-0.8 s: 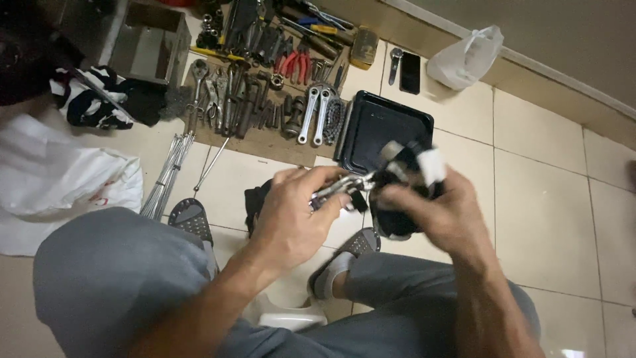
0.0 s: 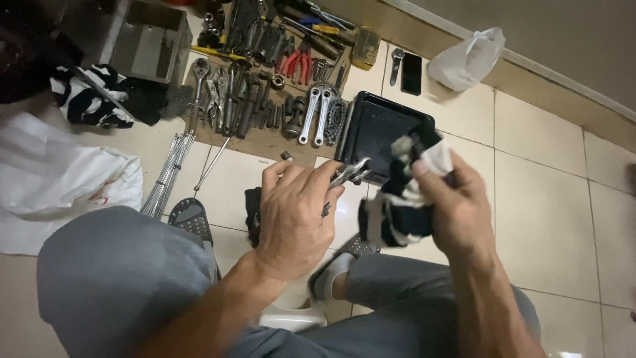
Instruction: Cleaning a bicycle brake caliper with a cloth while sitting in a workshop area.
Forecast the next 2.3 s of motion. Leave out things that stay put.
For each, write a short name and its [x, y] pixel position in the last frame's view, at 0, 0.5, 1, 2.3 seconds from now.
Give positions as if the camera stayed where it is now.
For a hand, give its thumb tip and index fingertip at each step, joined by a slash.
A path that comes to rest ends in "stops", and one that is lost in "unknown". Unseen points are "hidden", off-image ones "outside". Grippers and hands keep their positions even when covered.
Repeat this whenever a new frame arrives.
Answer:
metal bicycle brake caliper: [343, 176] [345, 195] [347, 201] [332, 189]
black and white cleaning cloth: [405, 193] [383, 211] [374, 211] [394, 200]
left hand: [341, 187]/[340, 167] [349, 203]/[348, 181] [341, 203]/[349, 191] [336, 186]/[332, 171]
right hand: [409, 167]/[405, 154] [375, 200]/[374, 187] [361, 192]/[361, 194] [389, 175]/[388, 167]

